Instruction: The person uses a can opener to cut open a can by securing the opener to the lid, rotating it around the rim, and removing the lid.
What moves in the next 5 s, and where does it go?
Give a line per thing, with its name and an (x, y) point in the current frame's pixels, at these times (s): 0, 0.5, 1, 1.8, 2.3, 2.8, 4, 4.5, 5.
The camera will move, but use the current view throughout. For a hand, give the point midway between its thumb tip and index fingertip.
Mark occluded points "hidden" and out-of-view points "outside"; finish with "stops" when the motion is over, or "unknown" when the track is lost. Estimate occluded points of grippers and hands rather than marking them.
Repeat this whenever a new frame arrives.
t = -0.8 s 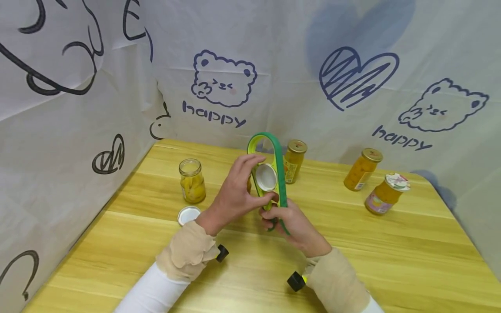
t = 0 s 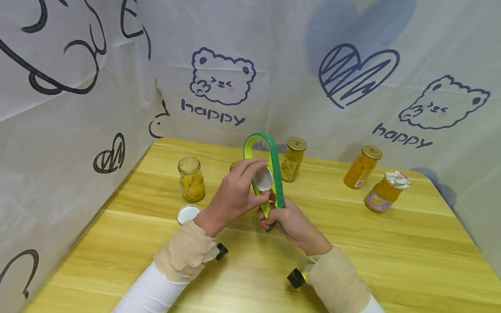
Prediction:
green and yellow jar opener: (268, 177) (267, 178) (266, 178) (272, 174) (287, 168) (295, 164) (299, 162) (304, 161) (309, 159)
metal jar lid with white underside: (263, 179) (262, 180) (262, 181) (258, 180) (257, 190) (258, 210) (244, 222) (242, 221) (239, 220)
left hand: (266, 176) (264, 177) (264, 178) (262, 178) (264, 189) (263, 211) (245, 223) (241, 223) (239, 222)
right hand: (260, 209) (260, 209) (260, 210) (268, 204) (279, 196) (285, 191) (289, 186) (292, 185) (297, 184)

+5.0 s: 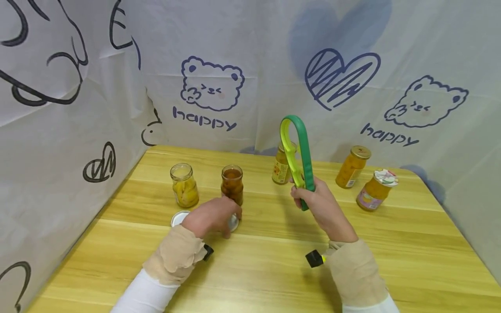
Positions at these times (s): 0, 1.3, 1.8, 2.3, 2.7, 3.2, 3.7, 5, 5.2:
green and yellow jar opener: (298, 160) (312, 156) (320, 158) (324, 159) (336, 159) (344, 159) (346, 159) (342, 162) (342, 162)
left hand: (233, 225) (231, 222) (242, 216) (272, 211) (285, 189) (279, 168) (283, 158) stops
right hand: (288, 185) (300, 180) (304, 178) (307, 175) (317, 173) (324, 172) stops

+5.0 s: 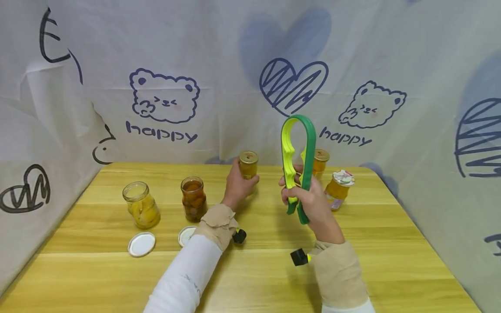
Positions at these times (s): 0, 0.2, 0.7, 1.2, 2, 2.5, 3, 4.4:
green and yellow jar opener: (298, 167) (298, 167) (297, 167) (294, 169) (290, 171) (287, 173) (278, 175) (248, 185)
slim labeled jar of yellow fruit: (248, 172) (248, 173) (248, 175) (248, 180) (245, 190) (245, 191) (244, 193) (241, 201)
gold jar lid with white underside: (248, 157) (249, 157) (248, 160) (248, 165) (247, 175) (247, 176) (246, 179) (241, 185)
left hand: (249, 166) (249, 167) (249, 169) (250, 174) (250, 183) (252, 183) (251, 186) (252, 197)
right hand: (283, 178) (282, 178) (282, 177) (280, 179) (275, 181) (273, 182) (268, 187) (257, 188)

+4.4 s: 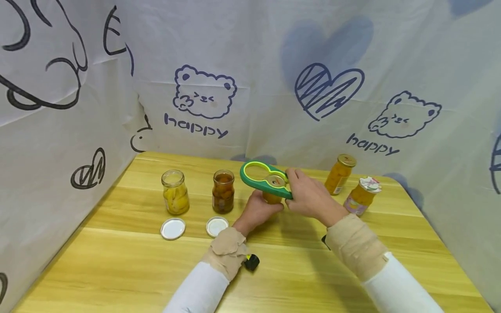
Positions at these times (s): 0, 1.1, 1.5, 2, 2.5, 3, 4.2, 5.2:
green and yellow jar opener: (276, 183) (274, 182) (274, 183) (274, 182) (284, 180) (301, 196) (302, 200) (308, 198)
slim labeled jar of yellow fruit: (272, 197) (272, 196) (272, 195) (272, 197) (271, 195) (270, 190) hidden (275, 183)
gold jar lid with white underside: (276, 181) (275, 182) (275, 181) (275, 180) (284, 179) (298, 195) stops
left hand: (278, 195) (277, 193) (277, 191) (276, 190) (277, 189) (275, 185) (298, 192) (299, 195)
right hand: (284, 186) (286, 183) (285, 181) (284, 179) (293, 181) (291, 214) (286, 216) (291, 210)

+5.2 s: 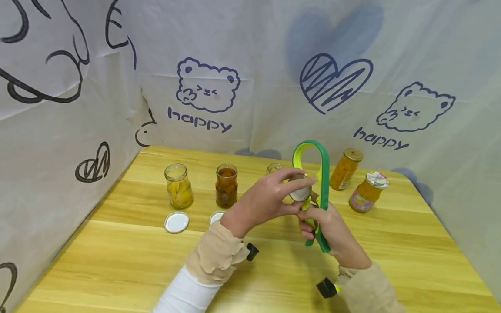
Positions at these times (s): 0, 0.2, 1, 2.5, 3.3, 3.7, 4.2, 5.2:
green and yellow jar opener: (312, 193) (321, 190) (341, 185) (349, 184) (370, 180) (376, 182) (390, 181) (398, 182)
gold jar lid with white underside: (300, 190) (295, 189) (281, 221) hidden (266, 223) stops
left hand: (303, 190) (299, 192) (283, 222) (291, 215) (333, 190) (336, 180) (341, 167) (346, 161)
right hand: (295, 205) (301, 200) (318, 193) (327, 193) (350, 194) (354, 192) (368, 191) (376, 192)

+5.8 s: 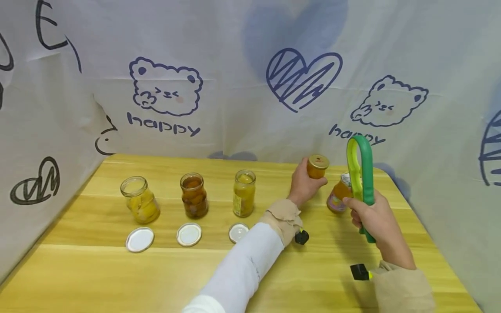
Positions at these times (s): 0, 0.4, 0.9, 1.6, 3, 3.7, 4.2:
green and yellow jar opener: (361, 184) (351, 185) (340, 188) (323, 193) (297, 190) stops
slim jar of orange fruit: (314, 173) (308, 178) (297, 186) (287, 194) (293, 206) stops
gold jar lid with white underside: (318, 161) (312, 166) (302, 173) (292, 181) (298, 192) stops
left hand: (315, 169) (310, 173) (300, 178) (291, 187) (300, 203) stops
right hand: (341, 195) (331, 194) (323, 198) (310, 202) (310, 198) stops

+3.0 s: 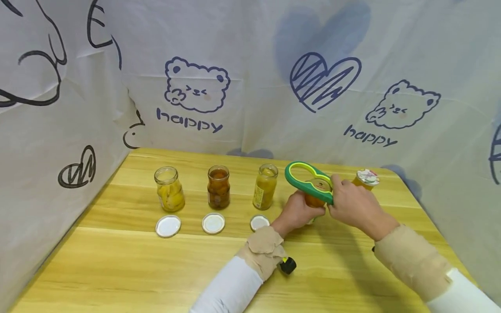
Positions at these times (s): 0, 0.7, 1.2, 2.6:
green and yellow jar opener: (316, 185) (316, 186) (316, 187) (335, 191)
gold jar lid with white underside: (320, 184) (319, 186) (318, 186) (337, 189)
right hand: (329, 192) (331, 191) (330, 189) (344, 193)

